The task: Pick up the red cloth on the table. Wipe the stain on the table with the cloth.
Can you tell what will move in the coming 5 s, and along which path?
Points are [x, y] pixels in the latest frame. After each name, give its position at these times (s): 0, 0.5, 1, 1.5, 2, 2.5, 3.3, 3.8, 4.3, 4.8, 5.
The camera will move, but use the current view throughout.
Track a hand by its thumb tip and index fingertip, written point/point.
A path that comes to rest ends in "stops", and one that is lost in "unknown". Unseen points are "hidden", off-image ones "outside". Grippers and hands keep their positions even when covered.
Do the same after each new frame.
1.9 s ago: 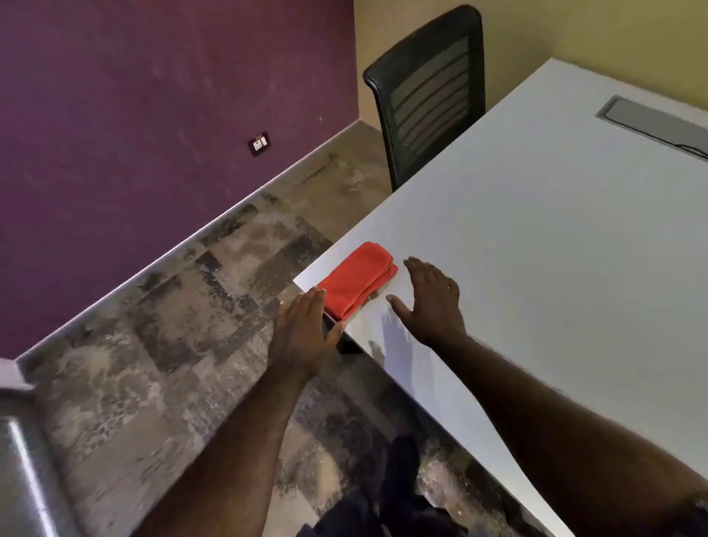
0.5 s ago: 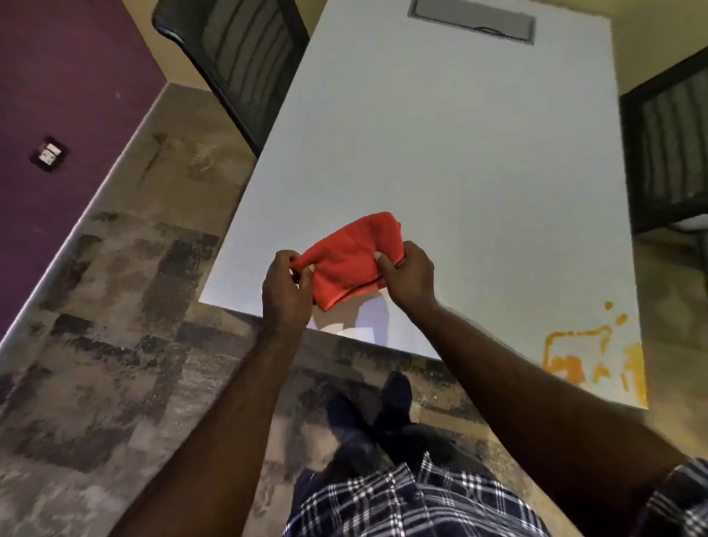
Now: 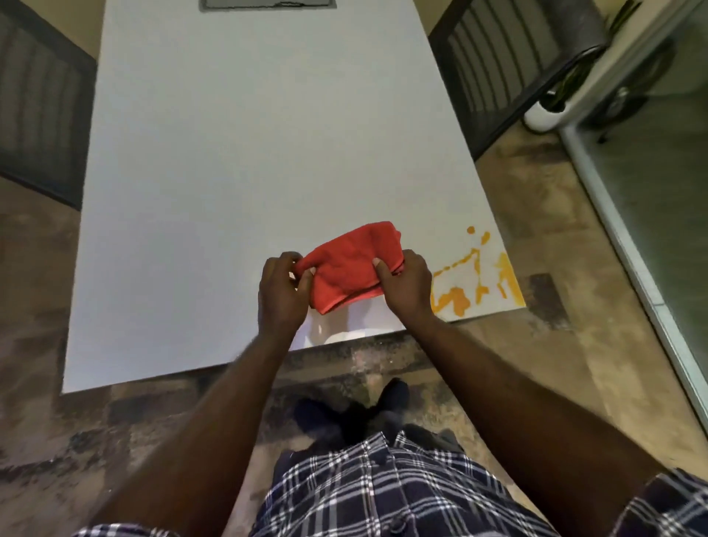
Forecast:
red cloth: [350, 266] [437, 284] [441, 287] [443, 280] [425, 286] [425, 297] [423, 297] [477, 296] [443, 295] [421, 320] [441, 318]
left hand: [312, 268]/[306, 261] [401, 278]/[394, 272] [402, 279]/[387, 269] [367, 293]/[351, 271] stops
right hand: [381, 260]/[392, 271] [458, 281]/[467, 290] [436, 303]/[443, 264] [423, 297]/[421, 268] [403, 299]/[411, 263] [401, 299]/[420, 272] [397, 299]/[419, 269] [451, 294]/[479, 272] [417, 293]/[443, 267] [397, 325]/[427, 300] [415, 323]/[456, 312]

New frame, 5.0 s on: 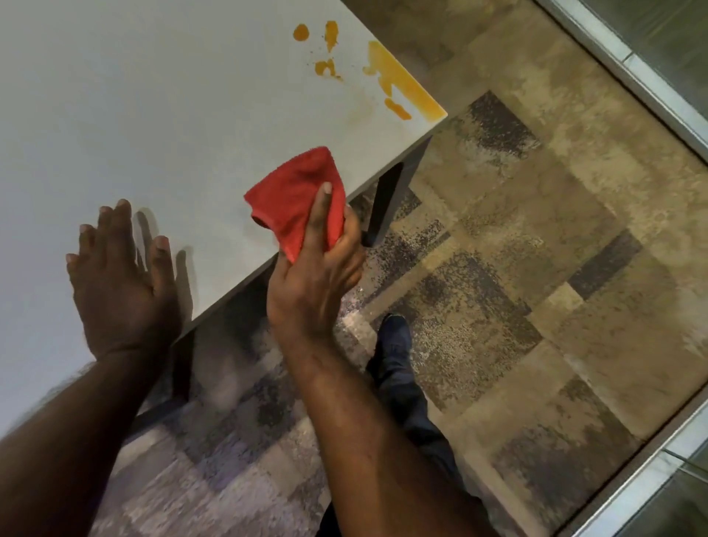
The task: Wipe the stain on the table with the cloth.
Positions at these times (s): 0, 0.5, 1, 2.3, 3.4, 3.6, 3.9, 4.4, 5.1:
red cloth: [306, 210] [342, 185] [373, 163] [364, 176] [433, 90] [428, 82] [410, 77] [404, 71] [407, 70]
left hand: [154, 242]/[115, 207] [151, 242]/[120, 208] [178, 242]/[148, 195] [238, 212]/[203, 168] [235, 214]/[198, 169] [235, 216]/[200, 172] [237, 209]/[204, 171] [229, 95]/[188, 68] [252, 91]/[211, 64]

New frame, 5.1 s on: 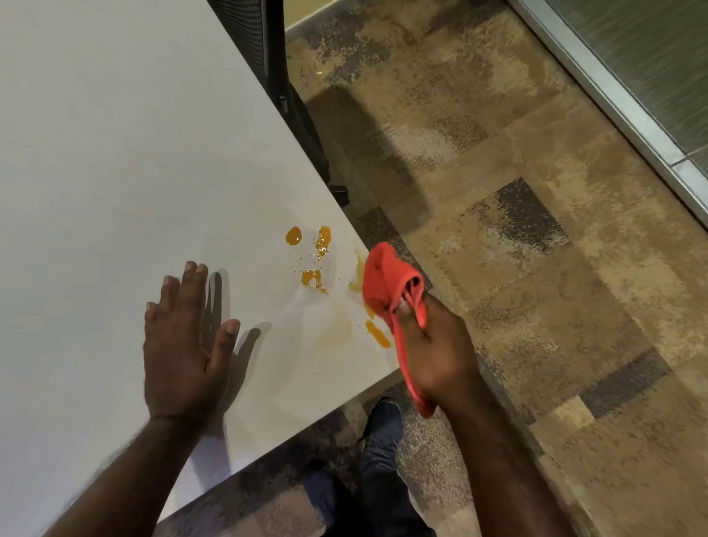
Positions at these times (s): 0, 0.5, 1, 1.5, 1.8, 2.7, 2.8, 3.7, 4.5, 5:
red cloth: [394, 295] [356, 266] [317, 223] [332, 263] [319, 321] [347, 248] [334, 238] [253, 407] [320, 383] [392, 334]
left hand: [230, 317]/[199, 269] [232, 313]/[197, 268] [228, 313]/[194, 267] [220, 316]/[186, 267] [212, 319]/[172, 268] [211, 324]/[170, 267] [213, 325]/[172, 268] [120, 465]/[97, 389] [147, 476]/[115, 397] [177, 431]/[143, 358]
right hand: [397, 296]/[389, 280] [340, 278]/[347, 220] [317, 212]/[332, 181] [290, 279]/[274, 213] [274, 334]/[262, 269] [292, 243]/[303, 192] [281, 238]/[287, 185] [199, 434]/[184, 375] [290, 392]/[326, 346] [362, 338]/[421, 307]

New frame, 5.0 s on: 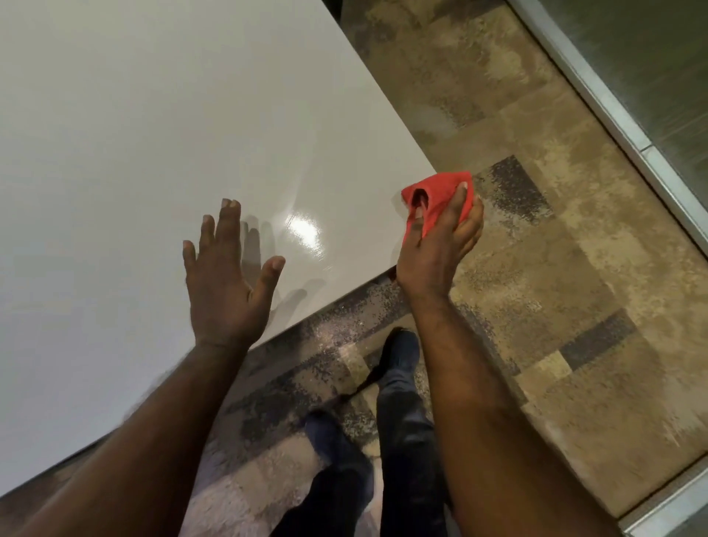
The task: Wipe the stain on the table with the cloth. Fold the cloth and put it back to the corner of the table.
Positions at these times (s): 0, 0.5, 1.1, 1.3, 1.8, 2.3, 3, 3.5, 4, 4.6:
red cloth: [438, 208] [431, 205] [392, 143] [381, 126] [396, 140] [361, 174] [177, 330] outside outside outside
left hand: [275, 250]/[233, 205] [340, 110]/[295, 95] [353, 100]/[303, 89] [353, 100]/[300, 86] [349, 92]/[294, 74] [243, 172]/[221, 151] [120, 333]/[83, 274] outside outside outside
right hand: [414, 209]/[462, 187] [432, 194]/[443, 185] [389, 116]/[387, 120] [365, 118]/[386, 88] [352, 140]/[354, 80] [308, 187]/[288, 139] [169, 389]/[96, 297] [19, 373]/[143, 327] outside outside

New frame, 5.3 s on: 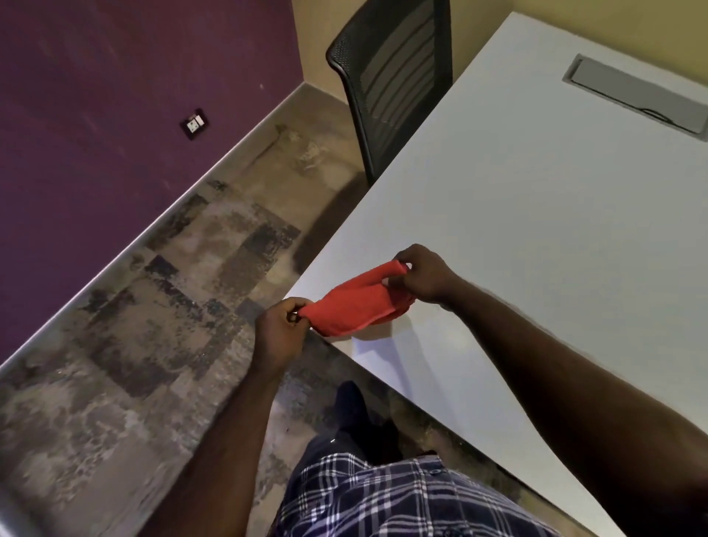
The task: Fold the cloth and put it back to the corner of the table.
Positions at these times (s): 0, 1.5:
red cloth: [357, 302] [325, 288]
left hand: [309, 319]/[314, 307] [292, 293]/[297, 319]
right hand: [387, 281]/[394, 278] [357, 264]/[361, 247]

